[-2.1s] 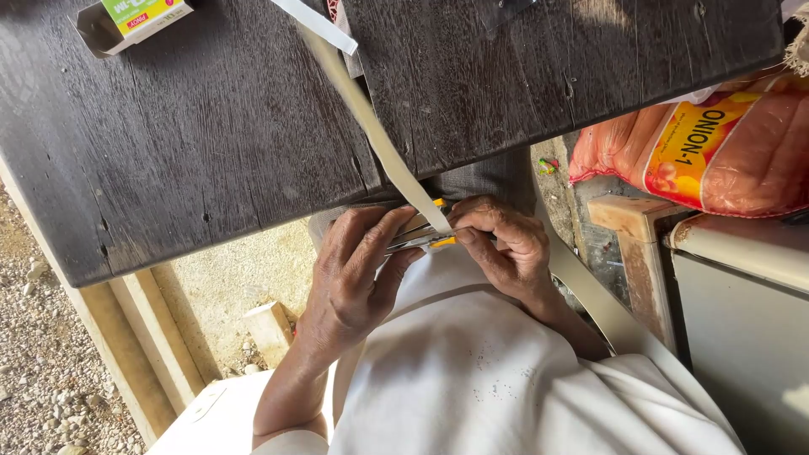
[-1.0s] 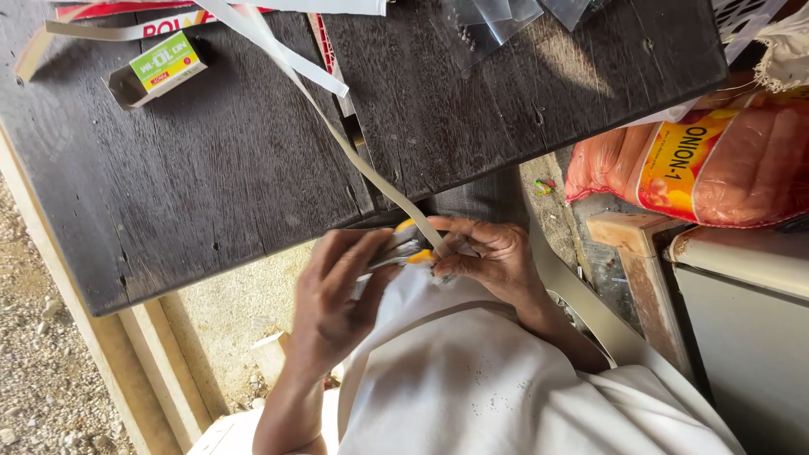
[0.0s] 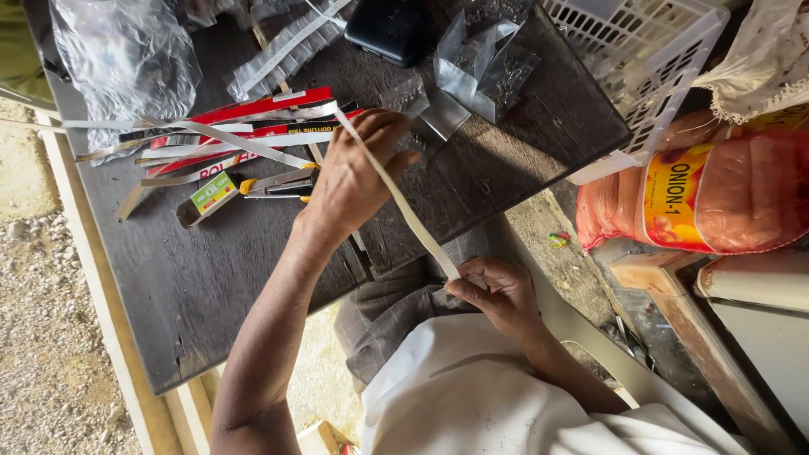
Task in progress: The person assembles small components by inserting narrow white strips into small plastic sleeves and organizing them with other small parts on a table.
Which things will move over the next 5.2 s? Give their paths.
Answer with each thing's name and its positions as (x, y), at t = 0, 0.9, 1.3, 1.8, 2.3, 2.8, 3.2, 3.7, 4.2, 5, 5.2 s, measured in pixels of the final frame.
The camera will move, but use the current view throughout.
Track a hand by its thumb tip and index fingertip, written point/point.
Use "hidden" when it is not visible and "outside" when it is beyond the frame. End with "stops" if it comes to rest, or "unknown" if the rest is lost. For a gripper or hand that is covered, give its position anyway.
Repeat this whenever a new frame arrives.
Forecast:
yellow and metal stapler: (278, 186) (278, 186) (278, 186) (278, 186) (278, 186) (278, 186) (278, 186) (278, 186) (355, 264) (403, 292) (404, 294)
long white cardboard strip: (398, 200) (414, 196) (538, 203) (381, 230) (379, 231) (350, 241) (374, 223) (403, 177) (413, 188) (381, 210) (355, 222)
small clear plastic sleeve: (449, 292) (437, 314) (435, 317) (444, 323) hidden hidden hidden hidden hidden hidden hidden
small clear plastic sleeve: (407, 97) (400, 270) (386, 295) (426, 308) (418, 311) (413, 314) (423, 309) (439, 290) (436, 279) (425, 296) (420, 301)
left hand: (424, 156)/(416, 129) (412, 301)/(401, 273) (377, 302)/(382, 295) (418, 308)/(413, 299) (416, 302)/(412, 299) (412, 303)/(405, 306) (317, 268)/(317, 261) (296, 207)/(277, 160) (361, 281)/(345, 244) (405, 318)/(388, 273) (405, 317)/(393, 280)
right hand: (451, 287)/(454, 280) (440, 309)/(443, 301) (438, 304)/(438, 298) (454, 285)/(442, 296) (432, 301)/(423, 307) (433, 305)/(427, 302) (445, 296)/(439, 296) (466, 278)/(463, 272) (468, 272)/(462, 265) (457, 294)/(457, 287) (449, 297)/(447, 293)

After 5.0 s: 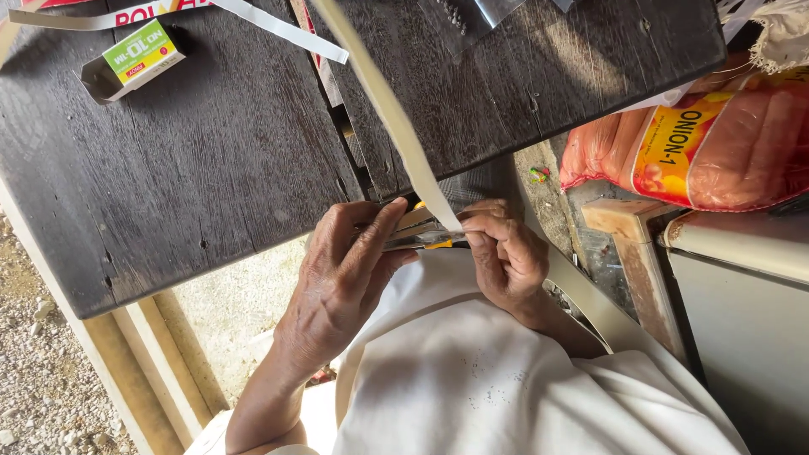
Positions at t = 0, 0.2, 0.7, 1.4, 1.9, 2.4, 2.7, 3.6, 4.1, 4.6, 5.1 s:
yellow and metal stapler: (415, 229) (415, 231) (421, 233) (400, 232) (208, 164) (196, 167) stops
long white cardboard strip: (389, 114) (353, 125) (344, 243) (319, 123) (363, 106) (412, 191) (431, 134) (424, 101) (454, 98) (459, 91) (373, 137)
small clear plastic sleeve: (442, 236) (436, 242) (459, 235) (438, 236) (428, 231) (464, 244) (461, 237) (446, 239) (441, 237) (452, 248) (450, 259)
small clear plastic sleeve: (493, 10) (493, 10) (493, 10) (493, 10) (493, 10) (493, 10) (450, 95) (404, 231) (396, 235) (439, 243) (451, 248)
left hand: (410, 258)/(397, 201) (413, 258)/(402, 211) (401, 249)/(392, 248) (397, 245)/(392, 219) (237, 170)/(187, 131) (476, 77)/(467, 20) (451, 165)/(413, 119) (415, 237)/(380, 220) (372, 243)/(373, 234) (435, 243)/(435, 237) (439, 234)/(434, 230)
right hand: (474, 235)/(474, 226) (466, 238)/(462, 232) (458, 247)/(456, 212) (430, 256)/(432, 194) (445, 237)/(446, 205) (451, 247)/(450, 235) (466, 229)/(465, 218) (447, 243)/(443, 221) (462, 223)/(441, 212) (459, 224)/(461, 199) (455, 235)/(449, 210)

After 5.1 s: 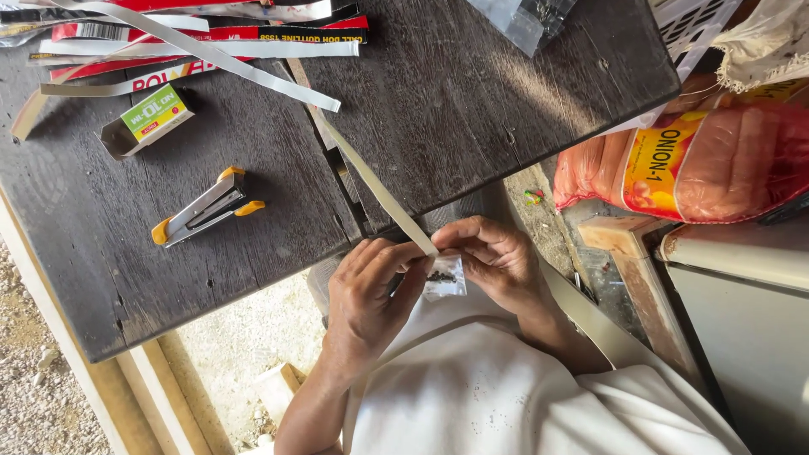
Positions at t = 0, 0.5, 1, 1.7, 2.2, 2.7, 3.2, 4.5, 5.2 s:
yellow and metal stapler: (207, 209) (207, 209) (207, 209) (237, 210) (386, 248) (402, 256) (397, 254) (392, 259) (197, 201)
long white cardboard strip: (367, 173) (328, 165) (330, 169) (364, 155) (360, 139) (327, 176) (332, 171) (347, 167) (518, 135)
small clear plastic sleeve: (444, 272) (435, 264) (429, 271) (426, 262) (433, 255) (424, 263) (424, 263) (418, 267) (422, 256)
left hand: (431, 259)/(427, 256) (414, 255)/(409, 252) (395, 266)/(389, 246) (249, 227)/(216, 191) (388, 274)/(371, 223) (407, 279)/(393, 232) (396, 275)/(386, 235) (395, 267)/(387, 248) (306, 242)/(272, 201)
right hand: (449, 259)/(441, 236) (438, 273)/(434, 252) (444, 268)/(437, 257) (446, 260)/(441, 242) (451, 259)/(447, 239) (447, 267)/(439, 254) (443, 270)/(428, 254) (424, 265)/(411, 228) (441, 242)/(438, 239)

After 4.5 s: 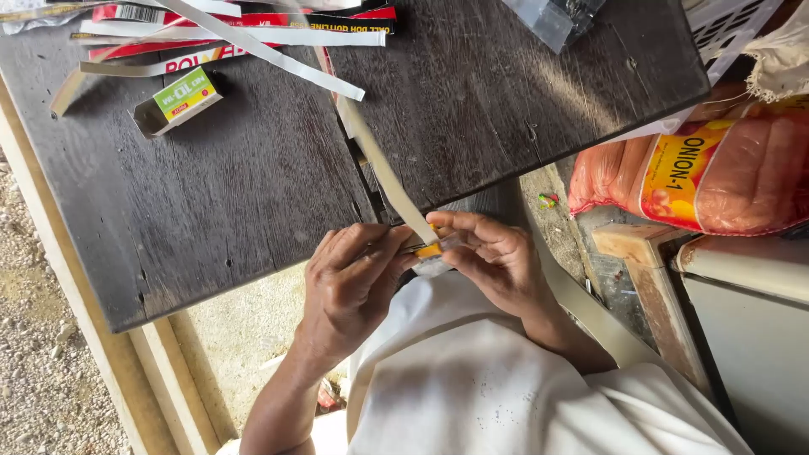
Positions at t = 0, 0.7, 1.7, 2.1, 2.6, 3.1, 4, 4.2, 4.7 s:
yellow and metal stapler: (415, 245) (230, 176) (230, 176) (230, 176) (230, 176) (237, 167) (330, 222) (351, 229) (385, 236)
long white cardboard strip: (373, 154) (547, 128) (403, 146) (412, 151) (397, 143) (394, 135) (399, 95) (398, 85) (365, 124)
small clear plastic sleeve: (437, 257) (442, 246) (435, 254) (436, 251) (433, 251) (432, 245) (440, 230) (438, 228) (433, 246)
left hand: (416, 254)/(410, 235) (331, 224)/(300, 182) (430, 242)/(425, 241) (426, 242)/(421, 238) (410, 249)/(397, 216) (250, 189)/(211, 152) (345, 240)/(341, 184) (365, 251)/(358, 193) (396, 258)/(385, 204)
right hand: (444, 255)/(432, 218) (462, 232)/(459, 230) (445, 249)/(438, 232) (451, 239)/(438, 226) (457, 241)/(448, 233) (459, 231)/(451, 227) (464, 220)/(452, 213) (465, 219)/(453, 214) (459, 233)/(451, 229)

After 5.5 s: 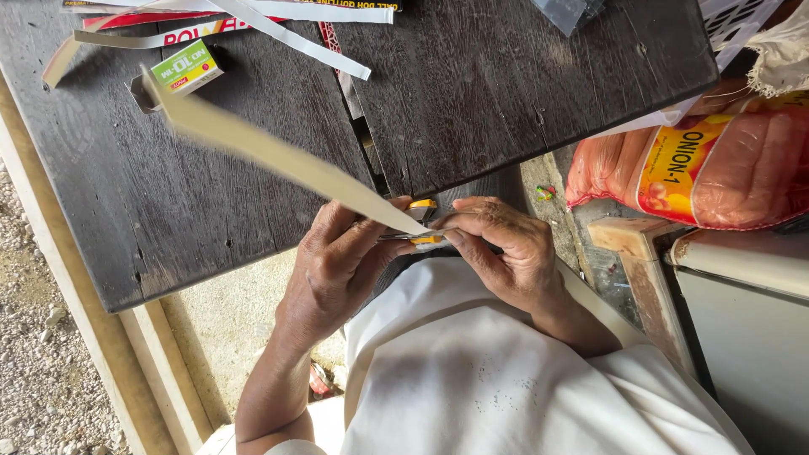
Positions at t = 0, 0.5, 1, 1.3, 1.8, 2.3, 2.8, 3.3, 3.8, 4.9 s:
yellow and metal stapler: (407, 224) (408, 225) (406, 227) (405, 229) (407, 225) (243, 165) (227, 161) stops
long white cardboard strip: (288, 161) (294, 212) (317, 189) (320, 153) (366, 127) (446, 199) (419, 213) (451, 157) (481, 127) (570, 194)
small clear plastic sleeve: (432, 235) (434, 234) (432, 233) (443, 238) (431, 241) (454, 234) (476, 247) (471, 235) (480, 228) (478, 239)
small clear plastic sleeve: hidden hidden hidden hidden hidden hidden outside (479, 128) (464, 118) (466, 212)
left hand: (416, 244)/(413, 201) (416, 242)/(416, 205) (412, 244)/(412, 208) (414, 240)/(409, 213) (417, 235)/(408, 212) (273, 189)/(235, 132) (547, 4)/outside (484, 135)/(494, 99) (467, 154)/(466, 131) (456, 266)/(463, 247)
right hand: (449, 230)/(444, 228) (446, 233)/(441, 229) (447, 235)/(440, 231) (432, 255)/(433, 191) (431, 243)/(430, 200) (459, 228)/(465, 221) (477, 238)/(479, 229) (479, 226)/(484, 216) (488, 220)/(488, 212) (494, 229)/(488, 221)

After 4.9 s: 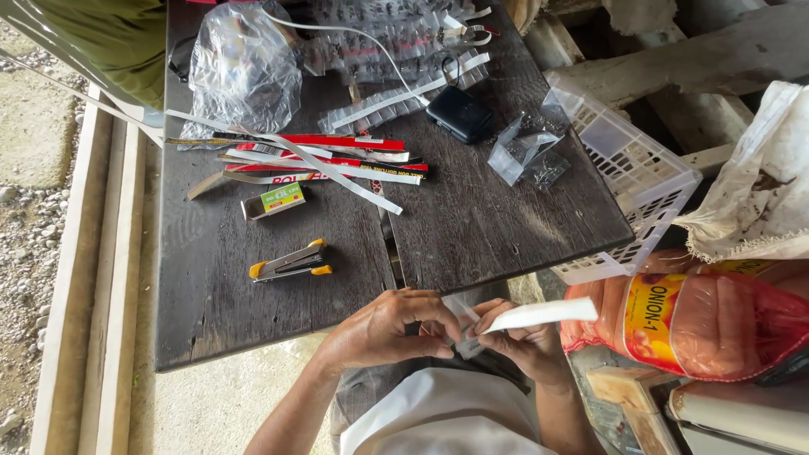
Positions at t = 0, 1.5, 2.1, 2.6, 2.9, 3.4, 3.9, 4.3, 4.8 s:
yellow and metal stapler: (291, 262) (291, 262) (291, 262) (306, 265) (336, 273) (423, 314) (431, 312) (430, 310) (438, 313)
long white cardboard strip: (537, 313) (415, 235) (413, 244) (424, 228) (429, 220) (387, 274) (370, 257) (377, 255) (423, 275)
small clear plastic sleeve: (470, 345) (449, 346) hidden hidden hidden hidden hidden hidden hidden
small clear plastic sleeve: (460, 313) (453, 328) (448, 332) (451, 321) (454, 311) (447, 322) (443, 323) (444, 322) (459, 321)
left hand: (452, 355)/(458, 340) (445, 316)/(445, 308) (439, 321)/(437, 312) (321, 284)/(302, 241) (345, 293)/(336, 255) (429, 331)/(424, 290) (436, 330)/(437, 292) (438, 322)/(435, 297) (438, 321)/(435, 307)
right hand: (482, 337)/(478, 331) (458, 319)/(445, 317) (460, 320)/(451, 318) (473, 312)/(465, 310) (480, 305)/(471, 301) (466, 318)/(458, 313) (463, 321)/(452, 317) (460, 320)/(451, 316) (447, 327)/(444, 299)

